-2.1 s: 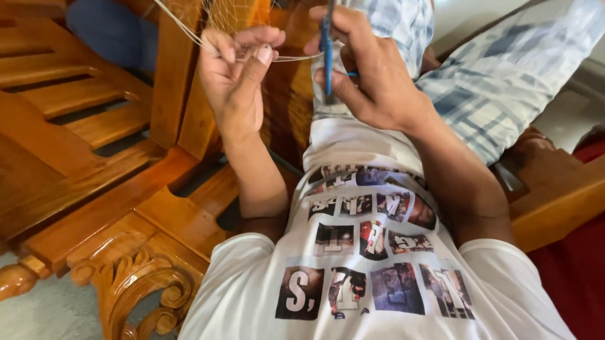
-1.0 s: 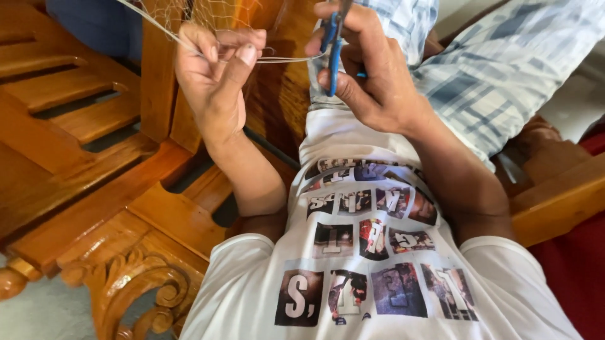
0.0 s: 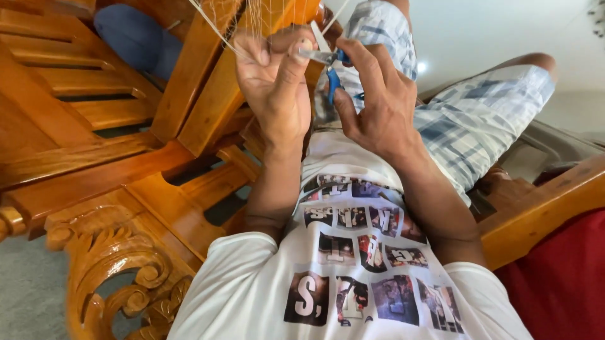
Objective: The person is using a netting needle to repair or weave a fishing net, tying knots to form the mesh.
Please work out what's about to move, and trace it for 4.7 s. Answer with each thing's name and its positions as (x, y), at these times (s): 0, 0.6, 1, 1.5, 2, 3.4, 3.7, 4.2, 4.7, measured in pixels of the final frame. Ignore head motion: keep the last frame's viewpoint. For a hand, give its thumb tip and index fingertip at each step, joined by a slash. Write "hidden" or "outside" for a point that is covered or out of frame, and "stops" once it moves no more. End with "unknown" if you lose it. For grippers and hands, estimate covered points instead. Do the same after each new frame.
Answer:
blue-handled scissors: (330, 59) (333, 56) (382, 34) (386, 41) (373, 43) (376, 54) (375, 57) (380, 58) (397, 40)
teal netting needle: hidden (351, 95) (403, 78) (418, 76) (406, 77) (407, 87) (406, 90) (410, 90) hidden
fishing net with white edge cord: (260, 19) (258, 20) (281, 17) (288, 13) (296, 20) (298, 33) (296, 31) (298, 27) (291, 19)
left hand: (304, 51)/(266, 60) (302, 47)/(265, 59) (305, 61)/(283, 18) (310, 78)/(323, 30) (316, 81)/(329, 41) (315, 93)/(326, 56) (313, 93)/(326, 59) (312, 94)/(323, 59) (314, 83)/(323, 41)
right hand: (337, 84)/(343, 42) (343, 80)/(338, 44) (365, 67)/(377, 26) (387, 73)/(388, 31) (381, 68)/(385, 27) (391, 62)/(382, 31) (399, 60)/(382, 36) (404, 55)/(387, 36) (402, 71)/(396, 27)

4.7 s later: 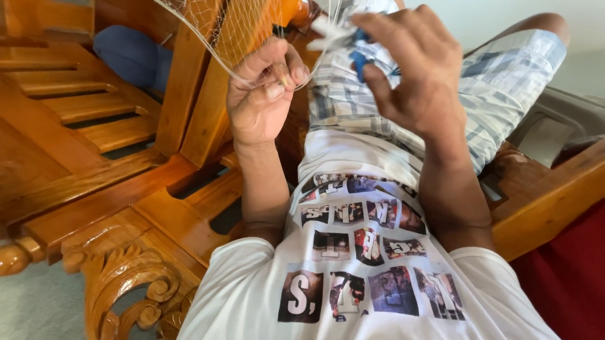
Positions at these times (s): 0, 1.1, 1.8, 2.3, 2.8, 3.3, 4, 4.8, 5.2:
blue-handled scissors: (348, 40) hidden (221, 99) (209, 101) (211, 92) stops
teal netting needle: hidden hidden hidden hidden outside (495, 14) (432, 29) (356, 47) (488, 19)
fishing net with white edge cord: (248, 30) outside outside outside outside outside (237, 1) outside (266, 17)
left hand: (284, 89)/(282, 47) (236, 54)/(235, 16) (234, 55)/(231, 23) (238, 66)/(222, 36) (282, 49)/(280, 36) (267, 34)/(279, 22) (233, 41)/(249, 36) (323, 75)/(305, 55) (305, 74)/(279, 52)
right hand: (363, 68)/(355, 22) (258, 62)/(254, 65) (245, 96)/(246, 94) (258, 68)/(265, 62) outside outside (361, 81)/(361, 39) (330, 45)/outside (423, 36)/(407, 27)

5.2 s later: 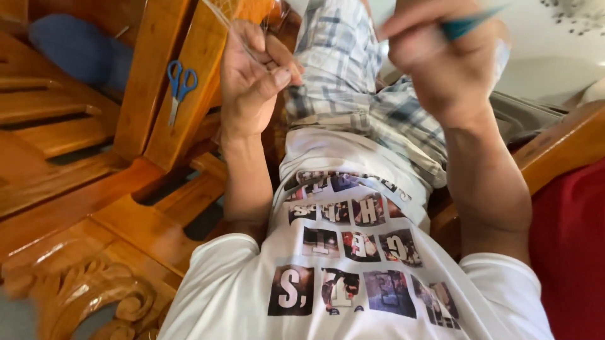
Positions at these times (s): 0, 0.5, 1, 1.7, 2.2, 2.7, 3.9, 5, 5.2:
teal netting needle: (461, 25) (440, 36) (402, 50) (356, 67) (358, 18) (355, 78) (359, 66) (343, 84) (349, 84)
fishing net with white edge cord: (248, 14) (245, 39) (248, 35) (226, 10) (218, 13) (266, 46) (255, 28) (248, 32) (262, 40)
left hand: (288, 73)/(261, 50) (262, 75)/(235, 50) (266, 67)/(235, 44) (264, 77)/(236, 56) (216, 69)/(224, 63) (249, 66)/(227, 74) (266, 75)/(242, 84) (266, 69)/(237, 77) (287, 76)/(243, 69)
right hand: (405, 38)/(388, 30) (366, 33)/(373, 38) unknown

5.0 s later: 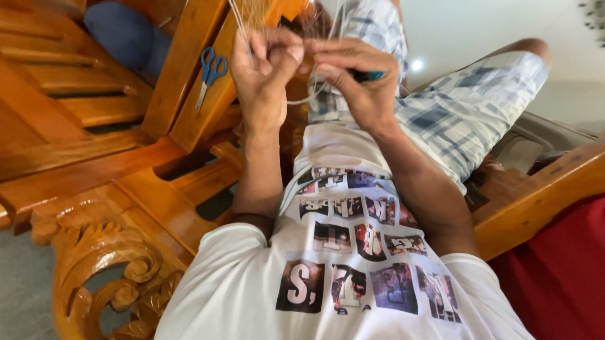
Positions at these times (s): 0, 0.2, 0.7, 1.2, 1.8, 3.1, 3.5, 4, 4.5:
teal netting needle: (369, 75) (375, 76) (398, 58) (385, 64) (393, 60) (396, 56) (398, 60) (415, 59) (423, 56)
fishing net with white edge cord: (284, 17) (296, 26) (311, 39) (327, 77) (329, 59) (292, 37) (327, 43) (315, 15) (261, 4)
left hand: (297, 55)/(268, 60) (316, 63)/(275, 53) (311, 63)/(275, 57) (315, 72)/(303, 54) (318, 67)/(284, 59) (287, 50)/(258, 57) (289, 34)/(289, 16) (297, 27)/(265, 31) (297, 52)/(268, 59)
right hand: (317, 72)/(318, 62) (323, 70)/(325, 59) (354, 62)/(350, 57) (354, 59)/(366, 60) (359, 56)/(356, 56) (354, 62)/(350, 59) (353, 70)/(349, 65) (370, 71)/(366, 64) (369, 43)/(371, 42)

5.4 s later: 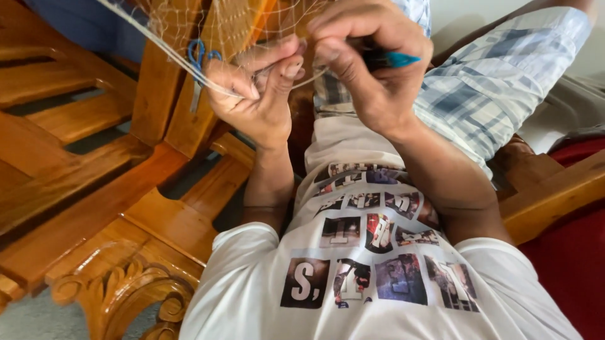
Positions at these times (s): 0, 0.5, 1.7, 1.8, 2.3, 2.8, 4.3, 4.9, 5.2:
teal netting needle: (389, 59) (415, 58) (328, 67) (323, 69) (329, 51) (318, 115) (338, 59) (338, 43) (528, 146)
fishing net with white edge cord: (232, 28) (253, 41) (239, 18) (233, 11) outside (226, 3) (228, 6) (234, 16) (267, 37)
left hand: (296, 66)/(255, 84) (318, 61)/(277, 83) (313, 87)/(267, 94) (306, 88)/(260, 93) (295, 81)/(255, 91) (290, 67)/(240, 87) (283, 55)/(247, 72) (299, 56)/(267, 81) (311, 77)/(292, 101)
right hand: (326, 41)/(323, 38) (351, 42)/(348, 34) (349, 82)/(352, 52) (343, 82)/(341, 43) (304, 83)/(282, 40) (312, 131)/(324, 107) (353, 41)/(336, 37) (354, 52)/(336, 5) (530, 87)/(483, 112)

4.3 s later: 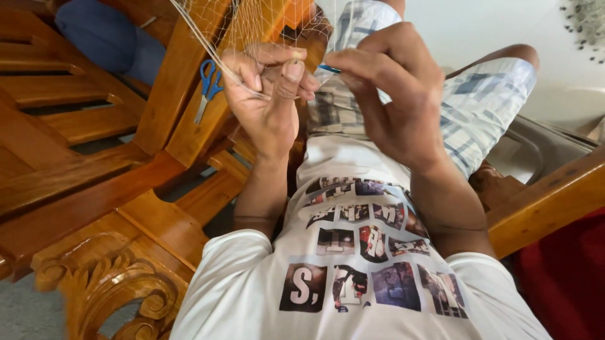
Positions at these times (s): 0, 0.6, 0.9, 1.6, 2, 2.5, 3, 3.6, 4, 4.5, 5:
teal netting needle: (336, 71) (337, 55) (487, 151) (384, 203) (358, 156) (362, 124) (351, 121) (333, 109) (322, 102) (299, 129) (344, 113)
fishing net with white edge cord: (255, 26) (259, 33) (281, 53) (294, 63) (307, 67) (284, 57) (293, 49) (275, 51) (276, 57) (260, 56) (260, 56)
left hand: (293, 65)/(263, 79) (306, 66)/(278, 86) (313, 86)/(296, 106) (329, 102)/(300, 123) (341, 109)/(311, 131) (307, 95)/(281, 110) (298, 96)/(275, 83) (296, 91)/(275, 98) (298, 102)/(279, 100) (241, 95)/(270, 99) (266, 103)/(254, 100)
right hand: (347, 59)/(335, 53) (349, 62)/(336, 29) (484, 105)/(450, 124) (372, 172)/(351, 188) (365, 125)/(351, 123) (344, 97)/(341, 93) (342, 97)/(329, 92) (333, 84)/(326, 60) (326, 79)/(324, 70) (285, 122)/(287, 132) (321, 112)/(331, 70)

